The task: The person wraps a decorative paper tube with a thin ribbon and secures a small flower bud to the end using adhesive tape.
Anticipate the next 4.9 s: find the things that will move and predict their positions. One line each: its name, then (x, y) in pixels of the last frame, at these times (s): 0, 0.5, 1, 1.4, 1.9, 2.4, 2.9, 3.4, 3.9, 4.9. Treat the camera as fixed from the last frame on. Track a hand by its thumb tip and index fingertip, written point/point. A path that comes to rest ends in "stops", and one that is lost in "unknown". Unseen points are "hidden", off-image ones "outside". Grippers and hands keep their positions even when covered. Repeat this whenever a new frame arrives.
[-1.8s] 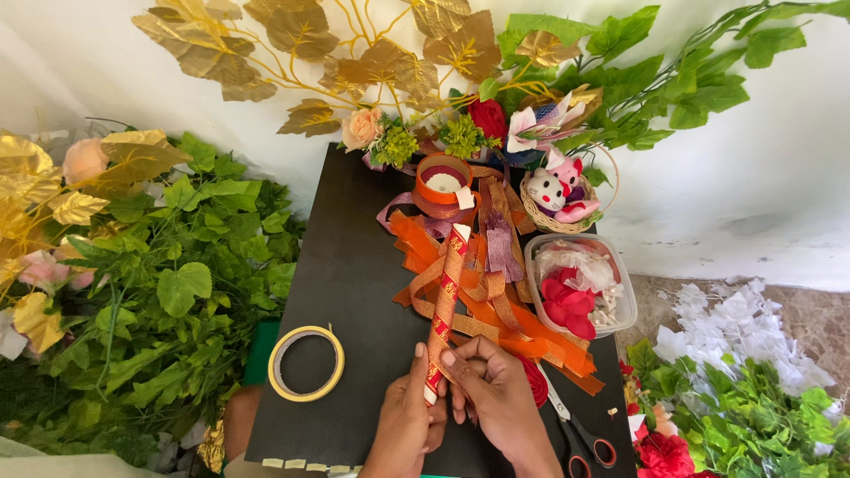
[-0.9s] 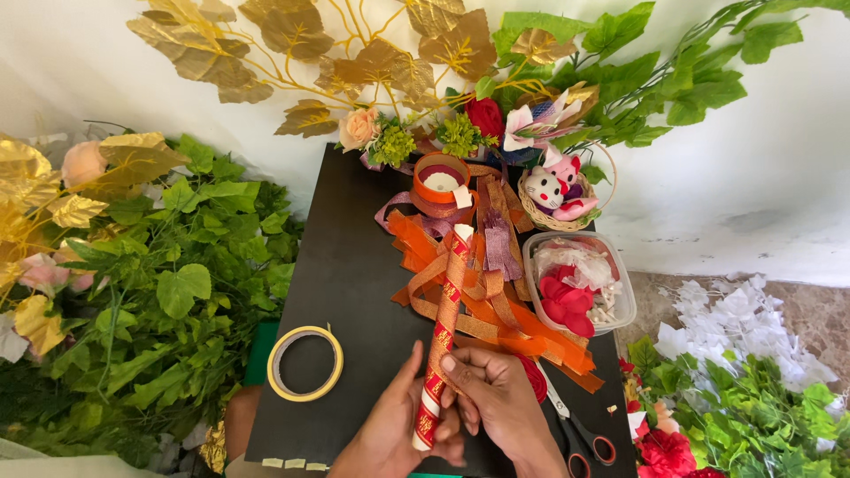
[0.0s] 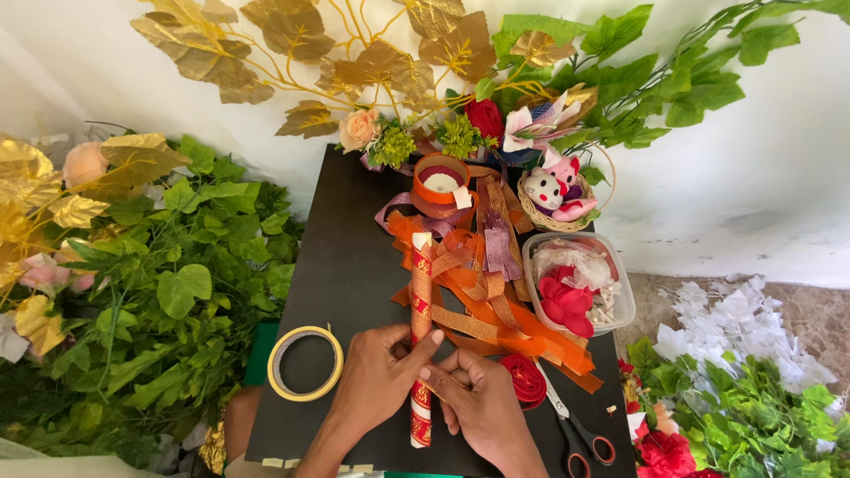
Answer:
paper tube wrapped in red and orange ribbon: (421, 340) (415, 342) (414, 339) (401, 345) (397, 351) (396, 349) (386, 353) (383, 353) (388, 347) (379, 353)
left hand: (441, 332)/(403, 371) (428, 334)/(419, 367) (428, 341)/(436, 350) (429, 346)/(420, 379) (425, 353)/(421, 387) (426, 347)/(426, 373) (421, 358)/(426, 378) (418, 361)/(426, 377) (421, 349)/(429, 365) (417, 357)/(424, 358)
right hand: (423, 372)/(434, 393) (433, 376)/(438, 389) (431, 375)/(438, 389) (424, 380)/(436, 390) (434, 385)/(440, 391) (431, 385)/(437, 394) (437, 383)/(438, 387) (441, 378)/(443, 380) (443, 377)/(447, 380) (458, 373)/(460, 381)

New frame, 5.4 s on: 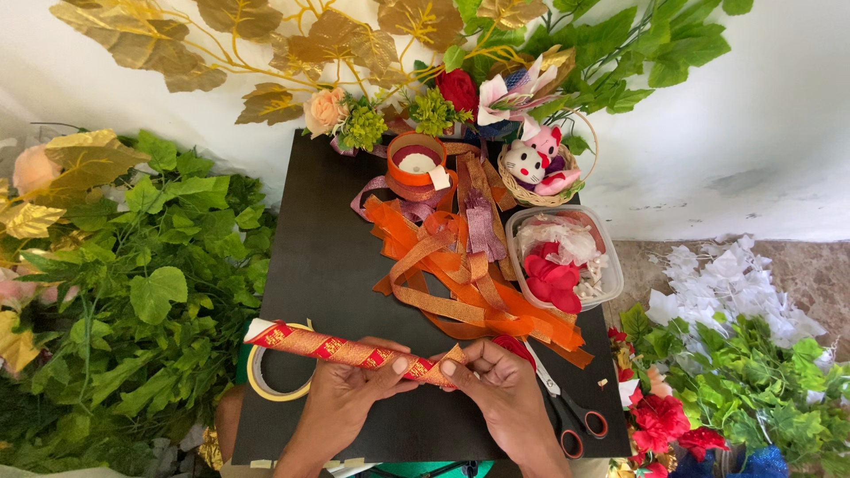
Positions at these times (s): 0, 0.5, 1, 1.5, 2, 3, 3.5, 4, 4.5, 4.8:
paper tube wrapped in red and orange ribbon: (359, 355) (363, 354) (356, 355) (364, 350) (361, 356) (347, 377) (365, 369) (362, 395) (359, 398) (352, 406)
left hand: (402, 362)/(412, 358) (418, 346)/(424, 353) (417, 356)/(425, 354) (423, 355)/(429, 357) (422, 362)/(428, 358) (414, 383)/(416, 364) (444, 418)/(412, 446) (438, 392)/(383, 410) (434, 382)/(382, 410) (430, 385)/(369, 408)
right hand: (445, 365)/(452, 369) (443, 367)/(452, 367) (444, 365)/(450, 371) (449, 365)/(450, 372) (447, 365)/(447, 369) (434, 380)/(425, 374) (442, 381)/(435, 361) (429, 398)/(430, 383) (432, 400)/(425, 382) (428, 401)/(421, 388)

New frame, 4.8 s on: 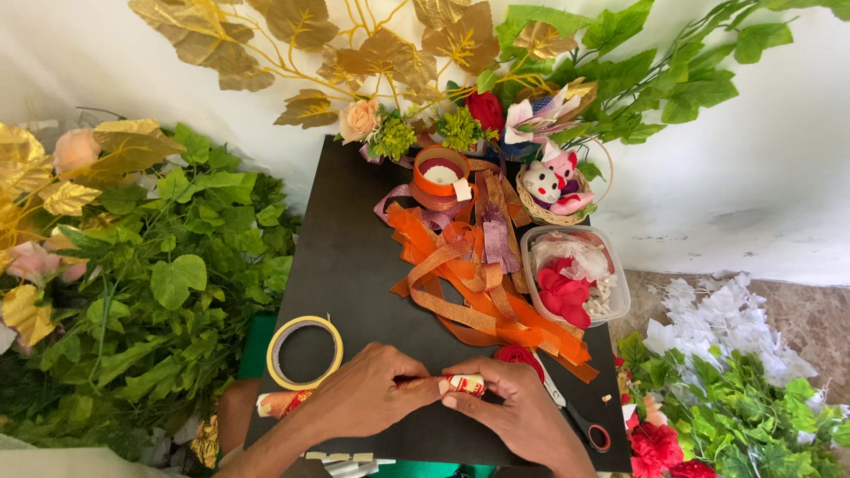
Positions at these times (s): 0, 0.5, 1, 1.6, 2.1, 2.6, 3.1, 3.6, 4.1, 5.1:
paper tube wrapped in red and orange ribbon: (372, 394) (337, 385) (311, 397) (318, 407) (340, 408) (344, 407) (348, 406) (347, 406) (352, 409) (355, 401)
small piece of masking tape: hidden (366, 452) (372, 451) (400, 450) (421, 383) (425, 383) (427, 383) (419, 385) (422, 388) hidden
left hand: (447, 380)/(390, 396) (414, 360)/(353, 375) (394, 363)/(330, 389) (399, 371)/(335, 394) (425, 378)/(359, 399) (430, 378)/(365, 395) (432, 378)/(367, 400) (430, 377)/(367, 392) (429, 381)/(373, 405) (429, 380)/(391, 411)
right hand: (444, 396)/(437, 383) outside (376, 453)/(373, 465) (405, 451)/(405, 452) (428, 387)/(433, 391) (427, 385)/(438, 388) (428, 386)/(438, 387) (427, 389)/(421, 379) (429, 397)/(420, 377) (434, 385)/(423, 368)

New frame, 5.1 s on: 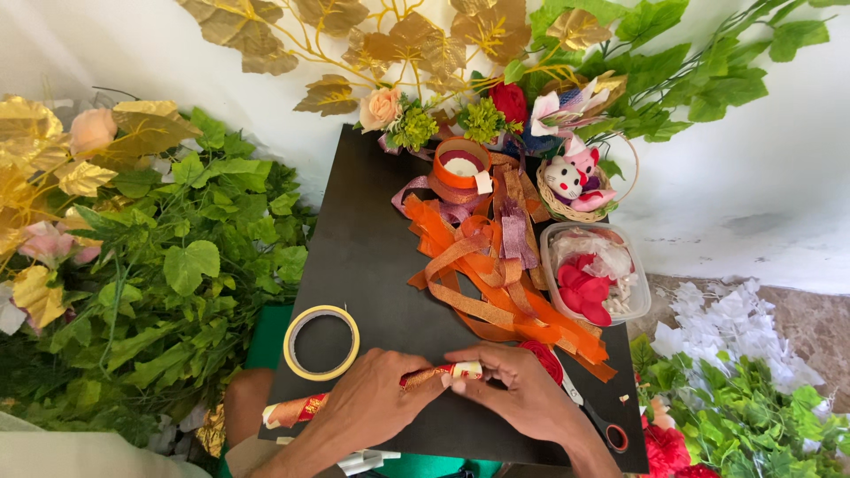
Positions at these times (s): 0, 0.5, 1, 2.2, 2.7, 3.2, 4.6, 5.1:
paper tube wrapped in red and orange ribbon: (375, 392) (380, 394) (409, 424) (439, 429) (439, 426) (406, 399) (409, 383) (426, 377)
left hand: (451, 373)/(411, 403) (457, 374)/(420, 404) (467, 378)/(457, 418) (475, 361)/(492, 399) (479, 364)/(498, 399) (415, 315)/(440, 333) (410, 303)/(434, 322) (441, 319)/(446, 340)
right hand: (454, 378)/(442, 361) (457, 369)/(447, 365) (463, 397)/(455, 378) (484, 372)/(477, 346) (490, 368)/(483, 345) (487, 436)/(472, 419) outside/(442, 458) (537, 366)/(526, 351)

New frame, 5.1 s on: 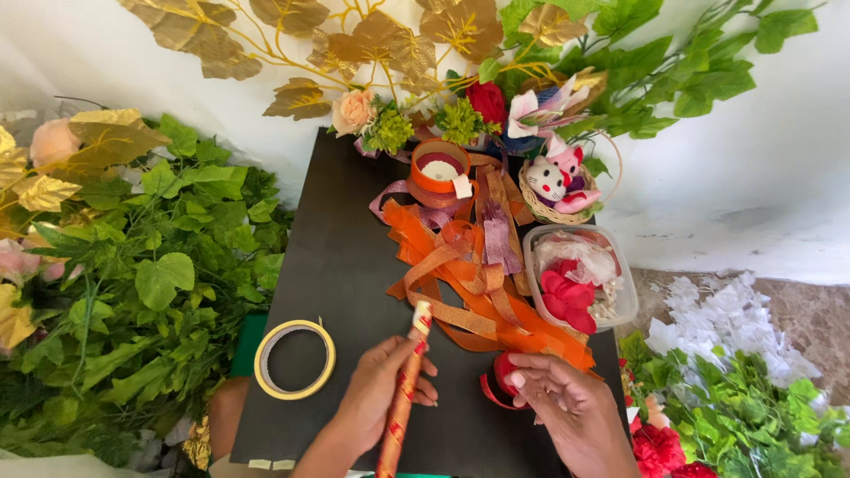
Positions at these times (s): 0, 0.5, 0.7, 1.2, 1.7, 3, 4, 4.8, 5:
paper tube wrapped in red and orange ribbon: (404, 394) (408, 389) (408, 388) (407, 383) (406, 384) (405, 388) (392, 403) (403, 412) (399, 413)
short shiny purple ribbon piece: (497, 242) (497, 242) (497, 242) (497, 242) (497, 242) (497, 224) (466, 367) (465, 371) (459, 367)
left hand: (419, 333)/(425, 354) (425, 333)/(425, 355) (425, 334)/(424, 357) (422, 331)/(422, 357) (421, 329)/(422, 355) (419, 330)/(420, 358) (437, 342)/(429, 396) (448, 355)/(465, 377) (450, 359)/(442, 404)
right hand: (517, 381)/(507, 364) (508, 371)/(500, 354) (511, 321)/(508, 306) (519, 226)/(513, 228) (506, 229)/(510, 220) (504, 209)/(503, 206) (465, 357)/(456, 351) (463, 357)/(479, 346) (467, 361)/(468, 324)

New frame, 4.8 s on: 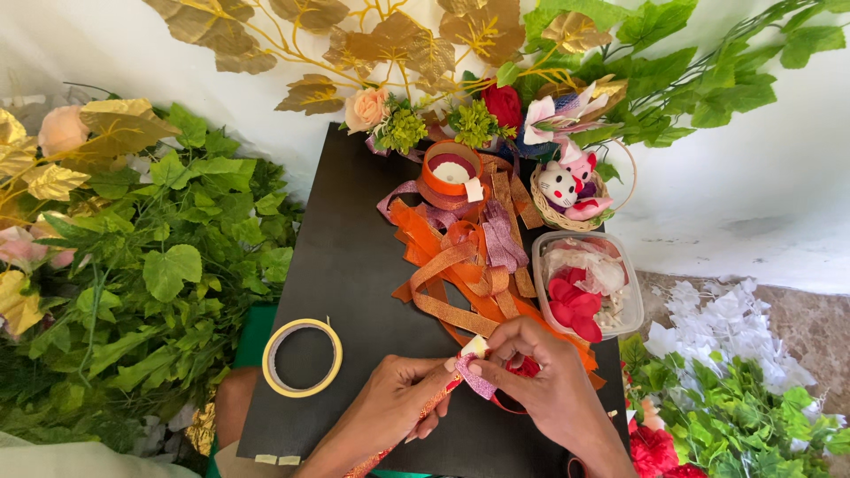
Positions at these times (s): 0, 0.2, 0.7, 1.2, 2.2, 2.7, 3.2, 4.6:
paper tube wrapped in red and orange ribbon: (412, 417) (408, 418) (401, 418) (386, 416) (294, 436) (292, 440) (314, 442) (346, 437)
short shiny purple ribbon piece: (474, 377) (467, 373) (470, 384) (471, 387) (394, 389) (392, 394) (425, 417) (449, 423)
small piece of masking tape: hidden hidden hidden hidden (343, 458) (342, 463) (453, 443) (448, 421)
left hand: (458, 362)/(473, 383) (460, 365)/(450, 410) (470, 370)/(448, 420) (477, 388)/(423, 412) (386, 390)/(321, 419) (384, 394)/(319, 423) (418, 413)/(350, 438) (455, 422)/(382, 444)
right hand: (473, 364)/(489, 354) (476, 369)/(477, 331) (477, 385)/(471, 364) (476, 394)/(473, 372) (350, 465)/(349, 467) (351, 461)/(349, 467) (455, 446)/(459, 452) (449, 423)/(445, 417)

